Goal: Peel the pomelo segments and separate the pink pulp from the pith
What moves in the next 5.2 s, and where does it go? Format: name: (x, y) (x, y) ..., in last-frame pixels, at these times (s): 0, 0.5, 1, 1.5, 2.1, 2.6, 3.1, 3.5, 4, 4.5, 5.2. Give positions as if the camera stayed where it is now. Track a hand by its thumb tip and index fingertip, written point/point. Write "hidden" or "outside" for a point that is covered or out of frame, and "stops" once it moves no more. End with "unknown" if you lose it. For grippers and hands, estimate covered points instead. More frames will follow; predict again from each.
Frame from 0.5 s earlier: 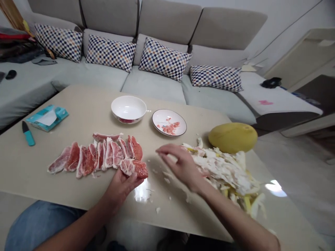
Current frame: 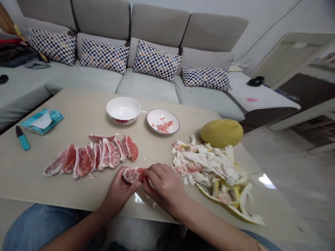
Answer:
pink pomelo segment: (134, 175) (144, 184) (147, 184) (149, 185) (145, 188) (147, 185) (144, 184) (142, 177) (139, 174) (137, 176) (135, 174)
left hand: (140, 181)/(135, 172) (147, 187)/(147, 177) (149, 191)/(149, 179) (150, 190)/(147, 176) (145, 190)/(151, 183) (143, 187)/(147, 181) (146, 188)/(148, 182) (144, 182)/(140, 172) (142, 179)/(137, 169) (141, 179)/(142, 173) (133, 174)/(134, 174)
right hand: (148, 175)/(147, 180) (166, 184)/(166, 186) (160, 191)/(155, 194) (165, 186)/(165, 189) (157, 197)/(154, 193) (166, 190)/(164, 194) (158, 189)/(155, 191) (182, 175)/(175, 173) (174, 170)/(171, 168) (146, 193)/(145, 181) (153, 180)/(151, 185)

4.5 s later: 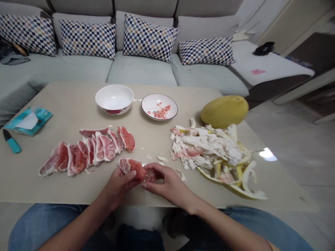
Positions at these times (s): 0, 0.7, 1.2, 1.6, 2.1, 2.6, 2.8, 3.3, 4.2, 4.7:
pink pomelo segment: (132, 168) (129, 167) (125, 161) (125, 161) (133, 172) (133, 172) (134, 172) (130, 169) (126, 168) (130, 165)
chunk of pink pomelo pulp: hidden hidden hidden hidden hidden hidden hidden (147, 175) (154, 166) (155, 168)
left hand: (136, 170)/(137, 165) (127, 167)/(128, 166) (124, 163)/(125, 160) (124, 163)/(126, 159) (138, 178)/(136, 169) (138, 178)/(138, 173) (138, 177)/(139, 170) (135, 174)/(136, 169) (129, 176)/(125, 160) (136, 171)/(130, 158)
right hand: (142, 184)/(141, 171) (148, 171)/(148, 176) (158, 108)/(158, 110) (159, 108)/(160, 107) (139, 186)/(141, 173) (142, 187)/(143, 178) (141, 186)/(142, 173) (145, 175)/(142, 175) (156, 167)/(152, 169) (160, 160)/(151, 162)

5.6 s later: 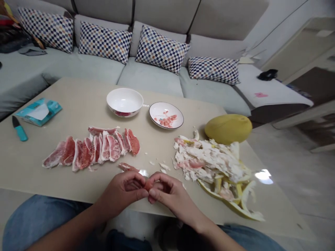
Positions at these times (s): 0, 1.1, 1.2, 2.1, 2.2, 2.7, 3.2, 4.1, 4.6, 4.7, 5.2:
chunk of pink pomelo pulp: (149, 185) (148, 184) (150, 184) (169, 172) (184, 165) (226, 156) (221, 160) (230, 164) (229, 162) (229, 162) (231, 156)
left hand: (150, 192)/(148, 188) (147, 182)/(146, 182) (146, 180)/(147, 178) (150, 166)/(149, 167) (159, 148)/(156, 150) (179, 111)/(176, 110) (227, 156)/(217, 169) (193, 158)/(198, 164) (213, 158)/(211, 155) (213, 158)/(212, 160) (208, 165)/(199, 180)
right hand: (148, 191)/(149, 188) (152, 187)/(150, 184) (154, 184)/(151, 182) (174, 169)/(167, 171) (188, 164)/(180, 166) (236, 154)/(218, 153) (229, 159)/(223, 158) (237, 161)/(227, 161) (236, 162)/(227, 158) (237, 163)/(227, 159) (239, 157)/(228, 154)

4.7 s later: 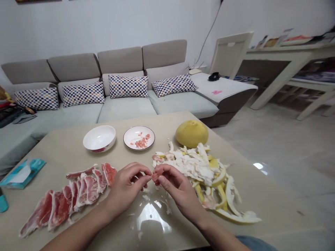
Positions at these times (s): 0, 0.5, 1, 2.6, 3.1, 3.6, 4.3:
pink pomelo segment: (107, 206) (107, 206) (107, 206) (107, 206) (107, 206) (109, 205) (116, 205)
chunk of pink pomelo pulp: (156, 177) (162, 169) (154, 174) hidden hidden hidden hidden
left hand: (150, 176)/(152, 177) (153, 183)/(150, 200) (152, 176)/(151, 172) (149, 198)/(155, 195) (100, 215)/(104, 197) (108, 209)/(109, 199) (125, 212)/(125, 205)
right hand: (159, 176)/(157, 175) (164, 169)/(161, 169) (155, 176)/(152, 169) (165, 174)/(155, 164) (124, 218)/(121, 197) (117, 212)/(118, 205) (123, 209)/(127, 206)

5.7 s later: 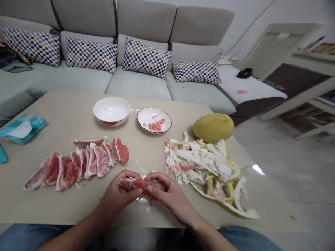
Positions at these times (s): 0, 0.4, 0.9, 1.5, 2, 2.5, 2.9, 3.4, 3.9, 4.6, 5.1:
pink pomelo segment: (135, 185) (134, 185) (134, 183) (136, 187) (134, 183) (123, 170) (118, 171) (130, 189) (130, 185) (130, 184) (132, 185)
left hand: (142, 189)/(139, 180) (142, 190)/(139, 181) (138, 188)/(136, 184) (139, 192)/(136, 182) (137, 189)/(136, 184) (127, 173)/(126, 166) (127, 174)/(126, 166) (139, 195)/(138, 186) (138, 191)/(137, 184) (137, 190)/(140, 182) (138, 190)/(136, 188)
right hand: (147, 187)/(145, 182) (147, 190)/(145, 184) (150, 181)/(145, 184) (150, 185)/(148, 185) (153, 185)/(152, 186) (155, 116)/(155, 116) (151, 144)/(150, 143) (139, 196)/(140, 187) (142, 196)/(143, 180) (150, 186)/(148, 185) (155, 181)/(151, 188)

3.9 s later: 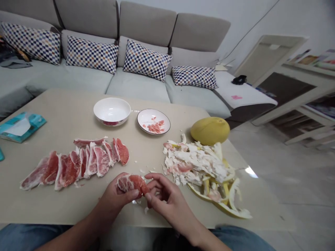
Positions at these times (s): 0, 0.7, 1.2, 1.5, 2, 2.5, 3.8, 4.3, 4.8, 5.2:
pink pomelo segment: (132, 184) (132, 183) (135, 184) (134, 183) (128, 182) (121, 175) stops
small piece of pink pomelo pulp: hidden (148, 185) (153, 181) (155, 178) (158, 176) (148, 183) (142, 190) (142, 192) (139, 193) (140, 195)
left hand: (139, 190)/(138, 183) (138, 190)/(141, 182) (139, 190)/(137, 188) (138, 189)/(136, 188) (130, 185)/(132, 180) (144, 190)/(144, 184) (139, 191)/(139, 192) (140, 194)/(143, 196) (135, 194)/(138, 199) (139, 195)/(137, 202)
right hand: (143, 195)/(144, 180) (151, 185)/(148, 185) (156, 181)/(151, 188) (159, 177)/(154, 184) (162, 175)/(158, 181) (152, 181)/(149, 189) (145, 185)/(143, 191) (141, 193)/(142, 194) (143, 193)/(142, 195) (143, 195)/(143, 194)

